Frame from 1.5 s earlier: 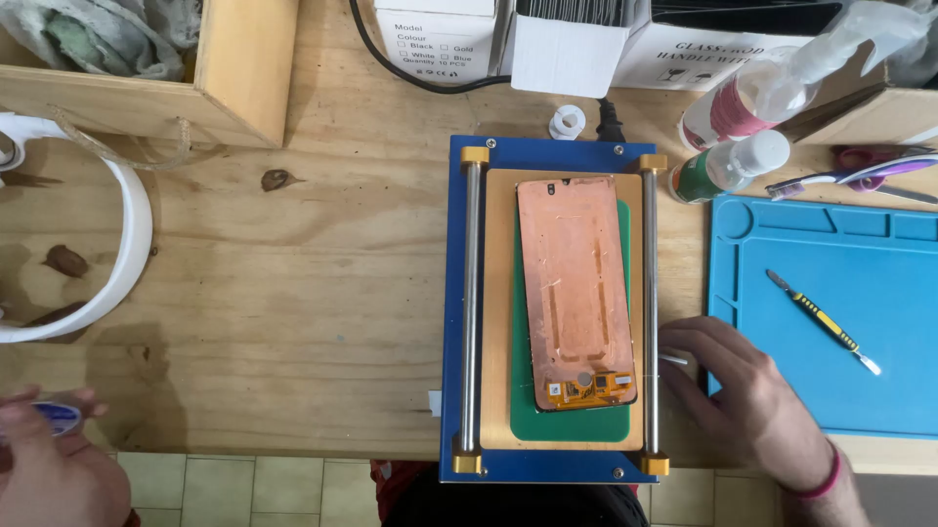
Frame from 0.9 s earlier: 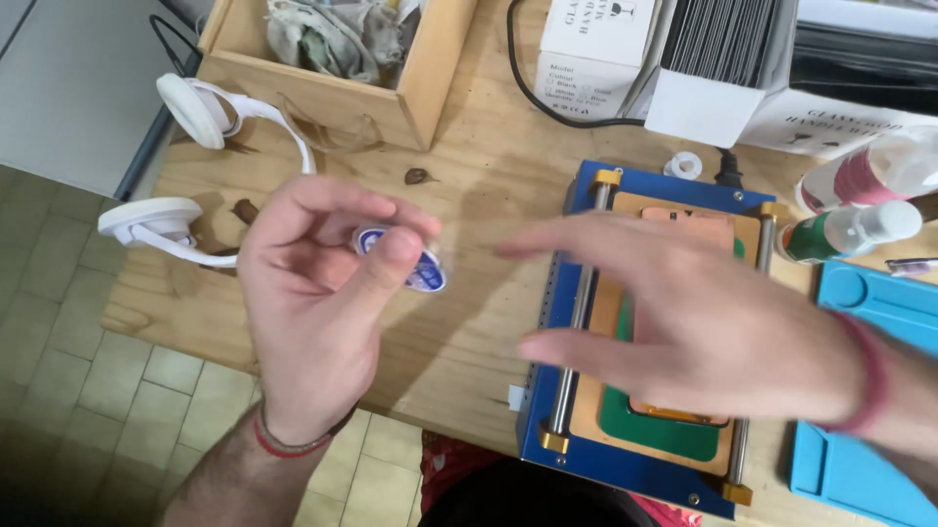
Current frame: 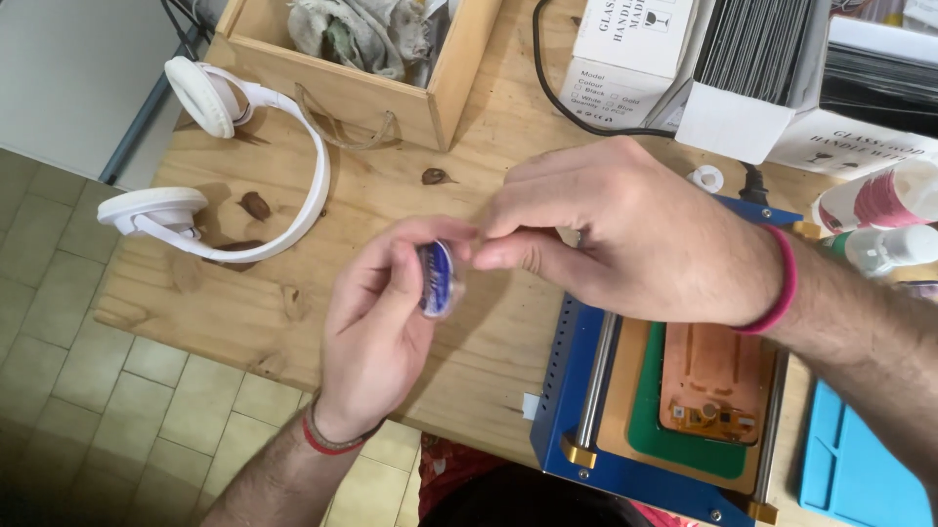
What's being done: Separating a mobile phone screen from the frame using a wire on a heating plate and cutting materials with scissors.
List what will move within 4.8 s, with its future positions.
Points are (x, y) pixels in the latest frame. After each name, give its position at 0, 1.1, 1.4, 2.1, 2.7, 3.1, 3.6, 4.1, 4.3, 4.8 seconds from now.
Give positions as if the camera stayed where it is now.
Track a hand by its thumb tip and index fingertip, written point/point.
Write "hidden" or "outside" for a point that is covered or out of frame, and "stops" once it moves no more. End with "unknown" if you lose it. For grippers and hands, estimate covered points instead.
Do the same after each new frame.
small wire spool with blue label: (437, 278) (469, 316) (472, 295) (521, 311) (529, 303) (515, 311) (482, 265) (497, 253) (502, 248) (487, 253)
left hand: (408, 247)/(467, 234) (516, 365)/(477, 209) (519, 342)/(506, 230) (540, 349)/(507, 224) (542, 340)/(524, 225) (488, 340)/(540, 282) (458, 269)/(464, 237) (477, 250)/(455, 217) (478, 259)/(436, 197) (483, 271)/(460, 224)
right hand: (478, 267)/(465, 260) (480, 236)/(472, 242) (532, 304)/(522, 312) (540, 223)/(528, 241) (567, 213)/(557, 222) (555, 202)/(563, 218) (567, 237)/(577, 253) (555, 261)/(555, 273) (553, 258)/(548, 268) (557, 259)/(536, 272)

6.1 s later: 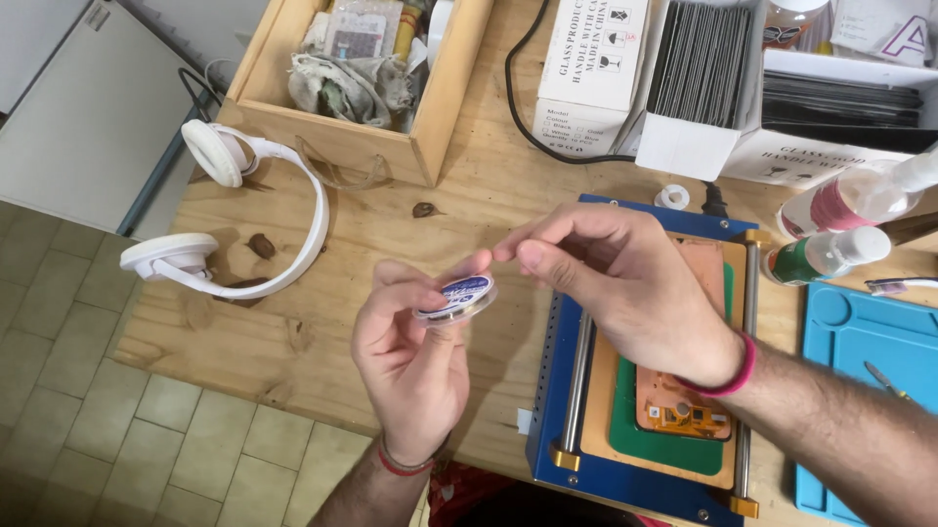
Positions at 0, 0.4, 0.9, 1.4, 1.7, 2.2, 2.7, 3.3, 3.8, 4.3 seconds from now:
small wire spool with blue label: (456, 300) (473, 305) (484, 294) (475, 303) (493, 303) (497, 289) (486, 309) (463, 343) (445, 380) hidden
left hand: (454, 308)/(444, 305) (478, 310)/(456, 297) (505, 288)/(480, 282) (511, 284)/(508, 278) (473, 317)/(464, 307) (495, 291)/(477, 277) (488, 302)/(461, 304) (464, 374)/(435, 356) (438, 397)/(421, 379) (491, 374)/(499, 365)
right hand: (524, 257)/(508, 261) (518, 289)/(528, 290) (533, 287)/(546, 286) (525, 282)/(534, 288) (530, 289)/(541, 289) (533, 283)/(543, 282) (514, 293)/(516, 297) (539, 337)/(510, 276) (484, 415)/(463, 355) (496, 398)/(501, 386)

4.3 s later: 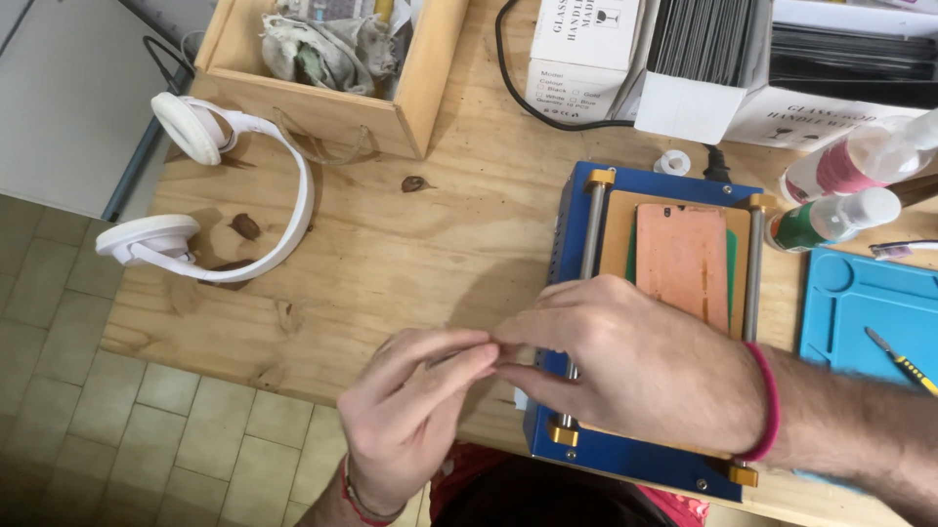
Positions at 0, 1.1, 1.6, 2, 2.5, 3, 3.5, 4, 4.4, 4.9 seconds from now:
small wire spool with blue label: hidden (496, 345) (512, 344) (529, 343) (561, 342) stops
copper-backed phone screen: (682, 300) (682, 300) (679, 299) (678, 297) (675, 298) (666, 303) (666, 303) (666, 303) (674, 299) (677, 267)
thin cutting wire: hidden hidden hidden hidden hidden hidden hidden hidden (596, 355) (579, 326)
left hand: (483, 356)/(491, 347) (461, 338)/(463, 317) (636, 379)/(646, 335) (653, 363)/(660, 317) (652, 366)/(655, 323) (535, 315)/(530, 304) (535, 357)/(521, 373) (533, 341)/(534, 352) (526, 328)/(528, 340) (519, 335)/(524, 348)
right hand: (488, 381)/(494, 368) (755, 384)/(750, 368) (739, 377)/(728, 344) (695, 354)/(702, 330) (698, 349)/(705, 336) (744, 396)/(735, 372) (813, 413)/(779, 413) (797, 388)/(803, 393) (826, 370)/(828, 366) (832, 371)/(837, 376)

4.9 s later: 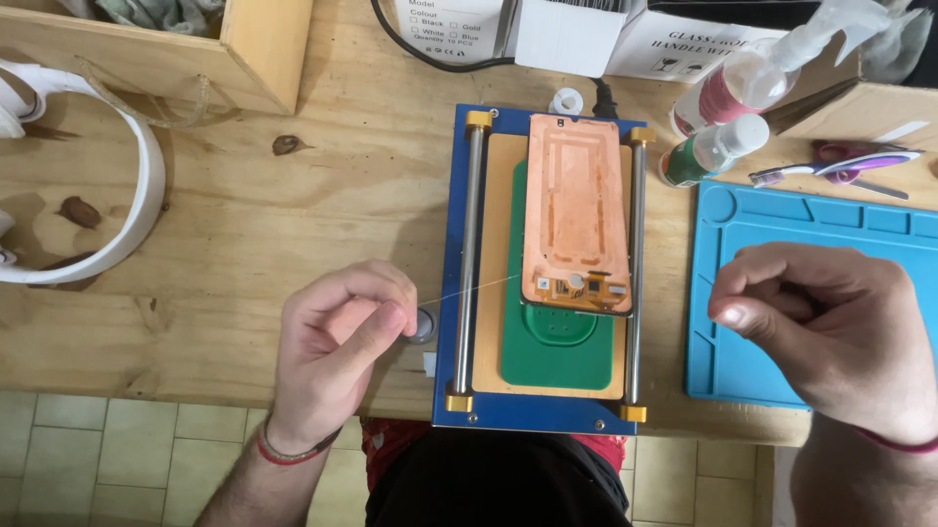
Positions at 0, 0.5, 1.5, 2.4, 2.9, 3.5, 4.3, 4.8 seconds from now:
copper-backed phone screen: (576, 214) (567, 241) (570, 258) (570, 258) (566, 251) (565, 246) stops
thin cutting wire: (472, 288) (476, 329) (486, 345) (494, 331) (490, 323) (496, 317) hidden hidden
left hand: (398, 307)/(407, 320) (404, 354)/(400, 373) (396, 417)/(391, 427) (372, 326)/(379, 335) (371, 302)/(380, 317) (371, 278)/(380, 287) (400, 267)/(405, 275) (451, 309)/(447, 246)
right hand: (719, 304)/(724, 308) (687, 340)/(692, 345) (695, 363)/(694, 363) (693, 313)/(696, 311) (678, 301)/(684, 302) (677, 298)/(679, 298) (655, 315)/(658, 321) (650, 314)/(650, 312)

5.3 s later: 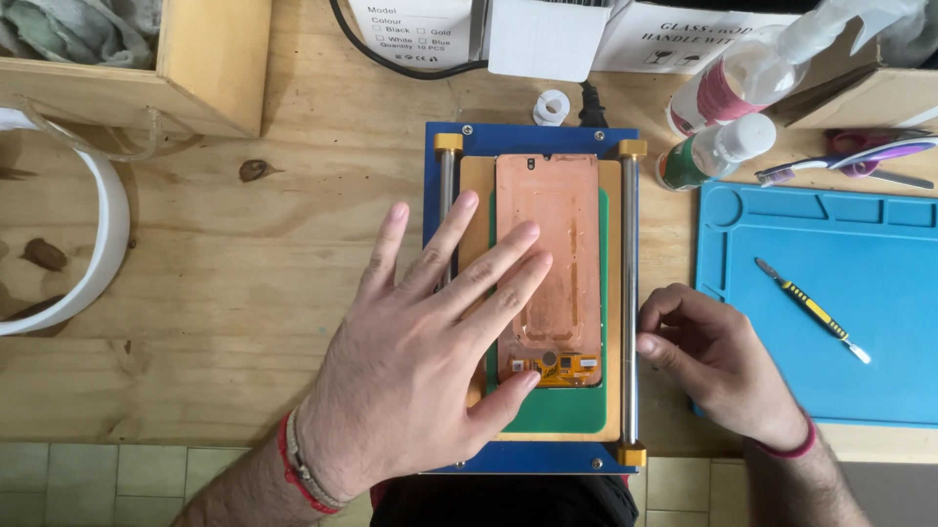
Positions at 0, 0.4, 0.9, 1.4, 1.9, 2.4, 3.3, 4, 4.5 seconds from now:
small wire spool with blue label: (388, 344) (388, 344) (388, 344) (388, 344) (388, 344) (395, 333) (241, 403) (221, 421) (245, 396)
left hand: (536, 374)/(547, 256) (535, 371)/(547, 256) (537, 375)/(541, 262) (359, 482)/(364, 415) (449, 454)/(416, 405) (419, 357)/(407, 299) (238, 392)/(237, 383) (216, 412)/(202, 389) (233, 407)/(234, 388)
right hand: (639, 341)/(644, 340) (643, 335)/(643, 331) (582, 377)/(550, 334) (547, 350)/(556, 346) (546, 340)/(568, 355) (690, 398)/(605, 324) (646, 332)/(634, 330) stops

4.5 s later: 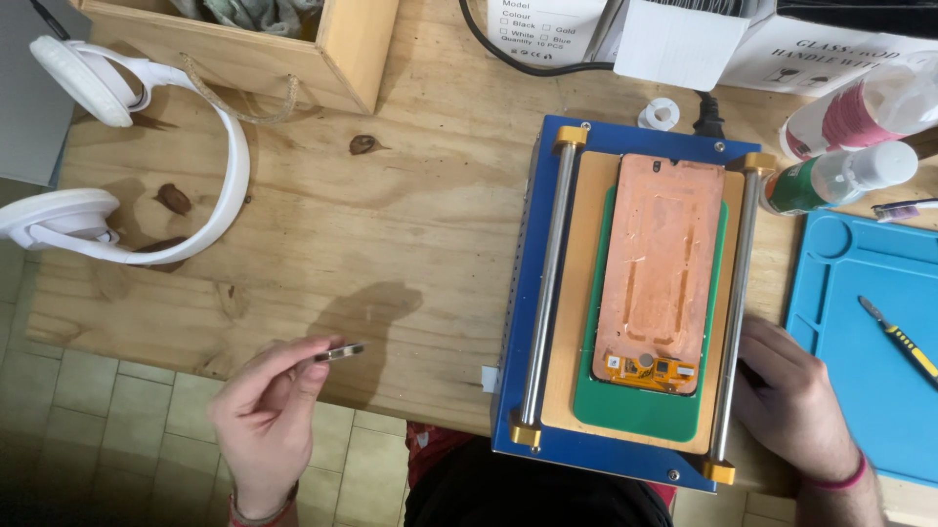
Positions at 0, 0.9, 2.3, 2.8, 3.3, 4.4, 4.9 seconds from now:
small wire spool with blue label: (337, 353) (394, 347) (397, 372) (397, 372) (399, 367) (348, 358) (336, 343)
small metal rod: hidden hidden (802, 375) (764, 356) stops
left hand: (324, 361)/(327, 345) (384, 358)/(378, 335) (406, 361)/(405, 370) (412, 360)/(409, 372) (414, 355)/(412, 366) (348, 333)/(350, 347) (331, 336)/(345, 326)
right hand: (726, 355)/(717, 353) (742, 402)/(743, 399) (763, 341)/(762, 337) (800, 413)/(795, 460) (783, 411)/(757, 454) (775, 351)/(792, 369) (905, 423)/(792, 389)

